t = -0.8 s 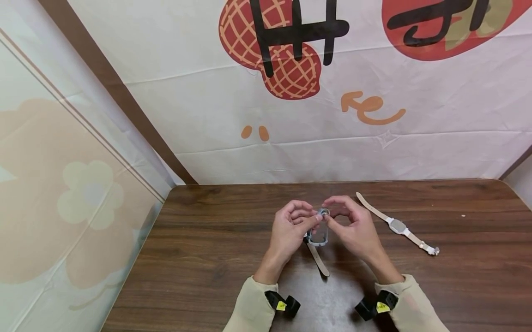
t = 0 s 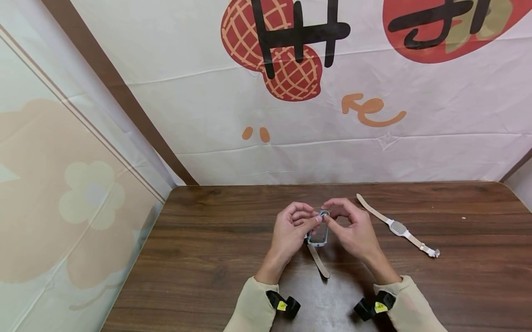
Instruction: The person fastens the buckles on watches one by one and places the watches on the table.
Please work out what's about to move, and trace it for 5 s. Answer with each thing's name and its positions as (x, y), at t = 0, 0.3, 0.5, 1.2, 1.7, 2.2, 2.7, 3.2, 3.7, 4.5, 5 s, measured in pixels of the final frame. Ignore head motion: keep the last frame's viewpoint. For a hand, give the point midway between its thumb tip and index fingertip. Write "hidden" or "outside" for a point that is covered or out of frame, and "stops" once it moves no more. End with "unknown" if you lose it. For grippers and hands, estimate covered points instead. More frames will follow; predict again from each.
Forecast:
light blue watch: (318, 231) (318, 231) (317, 230) (317, 230) (317, 229) (318, 226) (317, 226) (305, 221) (286, 218) (262, 219) (255, 224)
left hand: (306, 215) (306, 214) (306, 214) (305, 214) (305, 217) (301, 217) (299, 218) (285, 213) (269, 210) (246, 211) (239, 215)
right hand: (312, 211) (312, 212) (312, 212) (313, 212) (313, 211) (314, 212) (314, 213) (302, 208) (284, 206) (259, 208) (252, 213)

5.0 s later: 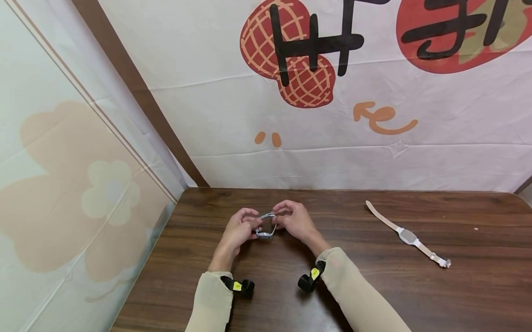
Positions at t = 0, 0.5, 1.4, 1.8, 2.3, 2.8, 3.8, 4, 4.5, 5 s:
left hand: (249, 217) (246, 220) (243, 222) (243, 221) (244, 215) (267, 210) (289, 212) (288, 212) (290, 211) (290, 206)
right hand: (262, 215) (258, 220) (257, 220) (261, 212) (281, 209) (300, 214) (315, 251) (314, 259) stops

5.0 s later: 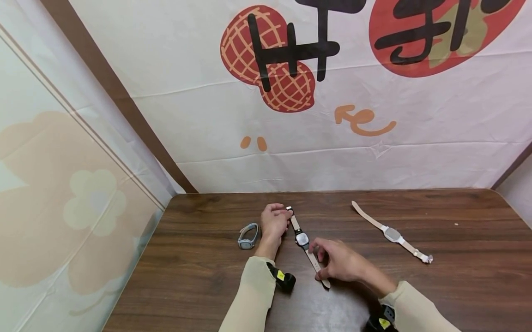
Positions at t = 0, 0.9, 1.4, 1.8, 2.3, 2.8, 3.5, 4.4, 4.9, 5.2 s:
black watch with beige-lined strap: (302, 239) (305, 236) (308, 227) (308, 226) (310, 231) (310, 235) (309, 237) (313, 239) (312, 244) (311, 245)
left hand: (277, 209) (275, 204) (274, 195) (277, 193) (278, 198) (279, 202) (283, 203) (291, 207) (294, 207) (295, 209)
right hand: (302, 264) (315, 254) (325, 225) (322, 216) (324, 210) (324, 209) (325, 210) (324, 210) (318, 215) (314, 217)

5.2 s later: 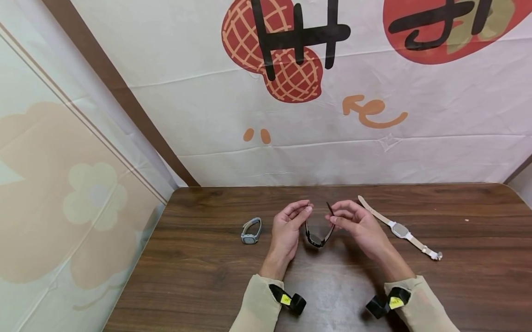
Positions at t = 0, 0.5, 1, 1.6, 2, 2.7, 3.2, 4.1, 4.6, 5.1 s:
left hand: (300, 205) (301, 207) (304, 208) (309, 213) stops

